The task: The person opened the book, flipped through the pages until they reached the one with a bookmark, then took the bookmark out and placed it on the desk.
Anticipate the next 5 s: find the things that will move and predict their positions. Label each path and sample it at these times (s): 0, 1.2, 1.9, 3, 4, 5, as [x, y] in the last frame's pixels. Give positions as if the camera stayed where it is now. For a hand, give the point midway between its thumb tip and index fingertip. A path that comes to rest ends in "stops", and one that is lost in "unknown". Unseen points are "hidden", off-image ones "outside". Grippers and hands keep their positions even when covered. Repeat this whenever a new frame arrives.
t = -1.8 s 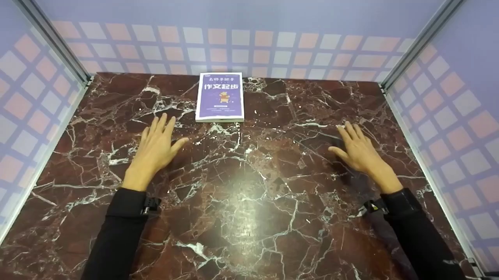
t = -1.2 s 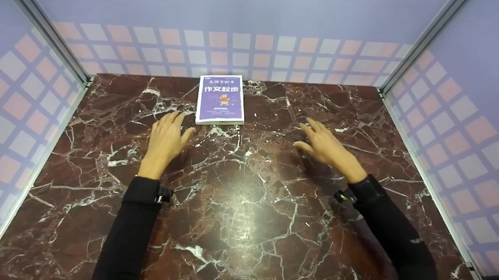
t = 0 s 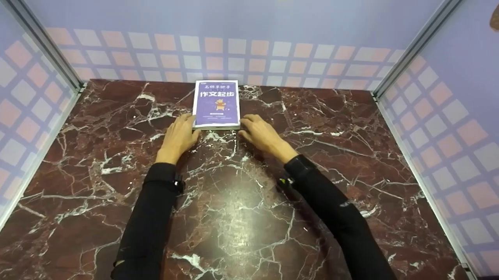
purple paperback book: [217, 104] [216, 105] [223, 111] [241, 130] [260, 148] [266, 155]
left hand: [195, 120] [199, 124] [203, 132] [221, 151] [240, 170] [246, 179]
right hand: [238, 124] [228, 124] [234, 133] [252, 154] [272, 175] [280, 183]

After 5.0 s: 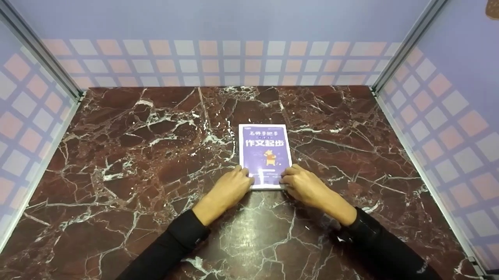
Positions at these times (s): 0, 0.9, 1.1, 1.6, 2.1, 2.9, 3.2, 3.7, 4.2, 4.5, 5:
left hand: [245, 180] [246, 179] [247, 179] [247, 178] [251, 177] [258, 177] [260, 177] [262, 174] [265, 168] [266, 167] [265, 164]
right hand: [280, 182] [280, 183] [281, 184] [280, 181] [280, 173] [285, 171] [287, 174] [289, 176] [289, 172] [288, 173] [283, 171]

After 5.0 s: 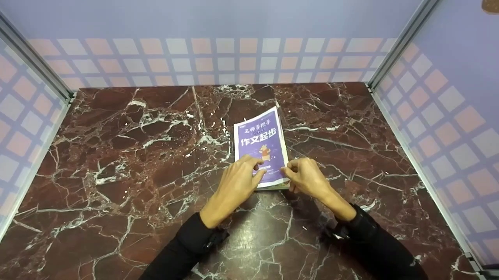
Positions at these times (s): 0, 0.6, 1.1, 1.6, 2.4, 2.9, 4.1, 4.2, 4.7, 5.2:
purple paperback book: [260, 153] [260, 153] [261, 154] [259, 153] [261, 155] [259, 155] [245, 154] stops
left hand: [261, 165] [261, 165] [262, 165] [266, 159] [253, 151] [235, 150] [210, 160] [210, 161] [212, 165] [216, 168]
right hand: [279, 171] [280, 168] [278, 168] [269, 159] [261, 163] [259, 166] [250, 178] [248, 182] [242, 193] [235, 194]

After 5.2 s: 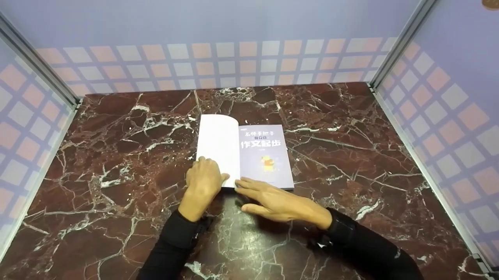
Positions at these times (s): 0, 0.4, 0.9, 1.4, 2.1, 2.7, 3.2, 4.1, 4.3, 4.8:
right hand: [236, 195] [235, 199] [235, 201] [235, 202] [248, 193] [284, 185] [289, 182] [289, 177] [289, 177] [292, 179]

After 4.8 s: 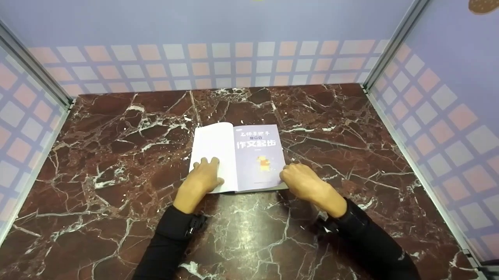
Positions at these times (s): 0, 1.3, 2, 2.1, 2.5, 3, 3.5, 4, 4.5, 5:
right hand: [288, 178] [278, 169] [274, 163] [273, 162] [269, 160] [264, 159] [264, 152] [258, 158] [251, 160] [246, 162]

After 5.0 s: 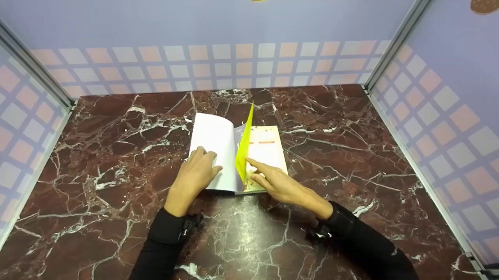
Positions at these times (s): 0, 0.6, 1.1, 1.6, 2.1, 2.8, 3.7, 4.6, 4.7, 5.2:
left hand: [215, 161] [218, 149] [224, 141] [250, 161] [236, 167] [226, 170] [219, 176] [224, 181] stops
right hand: [246, 164] [240, 171] [236, 178] [234, 184] [235, 185] [235, 184] [235, 190] [249, 186] [253, 185] [267, 182]

